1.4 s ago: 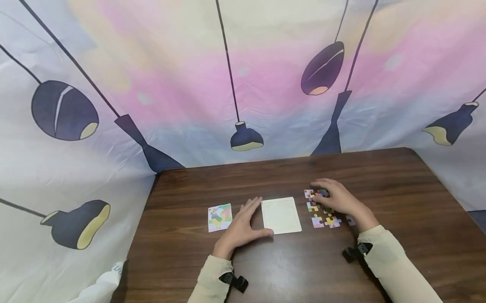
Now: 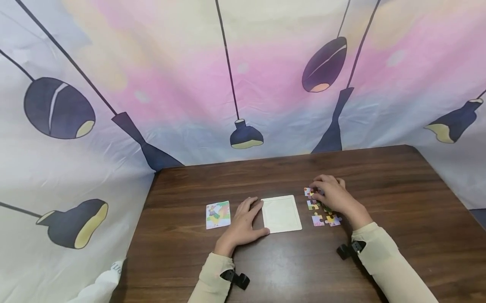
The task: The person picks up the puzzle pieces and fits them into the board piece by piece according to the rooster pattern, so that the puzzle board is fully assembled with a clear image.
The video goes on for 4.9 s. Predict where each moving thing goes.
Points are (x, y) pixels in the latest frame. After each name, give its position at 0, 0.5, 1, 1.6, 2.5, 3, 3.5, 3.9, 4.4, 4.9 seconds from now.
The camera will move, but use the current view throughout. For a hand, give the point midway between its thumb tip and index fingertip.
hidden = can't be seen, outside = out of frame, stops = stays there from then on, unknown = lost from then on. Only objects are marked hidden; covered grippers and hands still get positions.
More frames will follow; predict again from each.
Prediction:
puzzle piece with rooster head: (308, 192) (309, 191) (291, 200) (278, 204) (269, 205) stops
right hand: (305, 192) (305, 192) (288, 200) (274, 203) (264, 206) (274, 201) (308, 213) (316, 219) stops

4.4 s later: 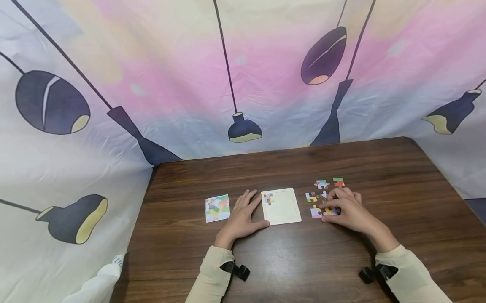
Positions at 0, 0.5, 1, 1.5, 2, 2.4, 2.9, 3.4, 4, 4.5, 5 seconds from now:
purple corner puzzle piece: (316, 213) (317, 213) (307, 211) (289, 212) (279, 215) (274, 216) stops
right hand: (315, 214) (315, 215) (305, 214) (286, 214) (276, 216) (271, 219) (268, 217) (266, 221) (304, 211) (339, 213) (347, 212)

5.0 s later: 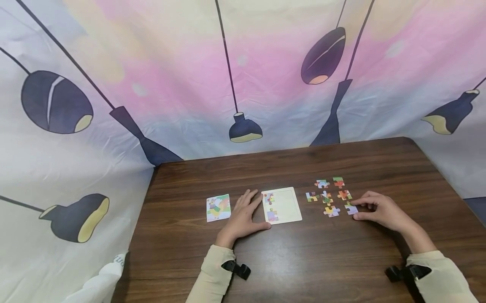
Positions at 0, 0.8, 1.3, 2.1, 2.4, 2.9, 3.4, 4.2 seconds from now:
lavender and green corner puzzle piece: (352, 210) (353, 212) (353, 211) (342, 207) (334, 205) (307, 204) (293, 209) (293, 212)
right hand: (347, 211) (348, 213) (346, 214) (337, 209) (329, 207) (301, 206) (284, 212) (283, 212)

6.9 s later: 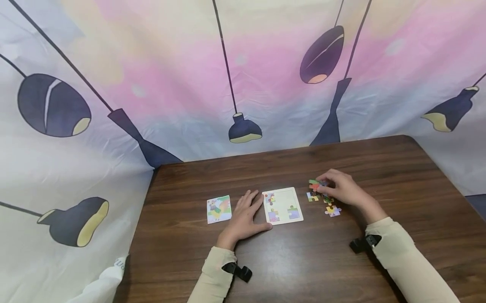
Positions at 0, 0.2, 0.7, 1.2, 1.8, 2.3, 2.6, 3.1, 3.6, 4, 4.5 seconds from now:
green and red corner puzzle piece: (315, 185) (301, 193) (290, 199) (289, 199) (289, 199) stops
right hand: (312, 186) (298, 193) (285, 200) (283, 203) (283, 203) (283, 199) (284, 195) (303, 184) (321, 182) stops

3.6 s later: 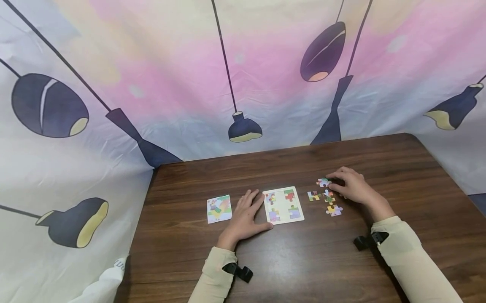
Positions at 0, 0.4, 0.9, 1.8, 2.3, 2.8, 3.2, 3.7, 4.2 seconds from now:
light blue edge puzzle piece: (323, 183) (323, 183) (322, 181) (281, 194) stops
right hand: (322, 182) (321, 183) (319, 181) (276, 195) (275, 196) (272, 198) (282, 192) (318, 191) (310, 197)

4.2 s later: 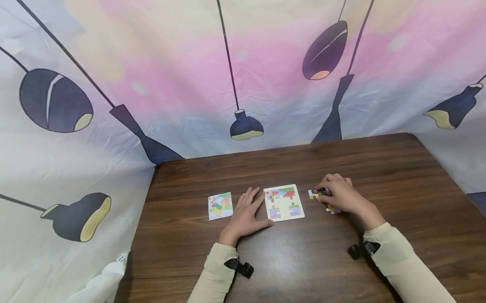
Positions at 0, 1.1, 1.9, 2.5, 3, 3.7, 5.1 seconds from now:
blue and yellow edge puzzle piece: (314, 194) (275, 202) stops
orange and red edge puzzle piece: (347, 191) (347, 191) (347, 191) (347, 191) (346, 191) (346, 192) (291, 198)
right hand: (310, 195) (269, 204) (269, 205) (321, 191) (345, 192) (345, 190) (288, 200)

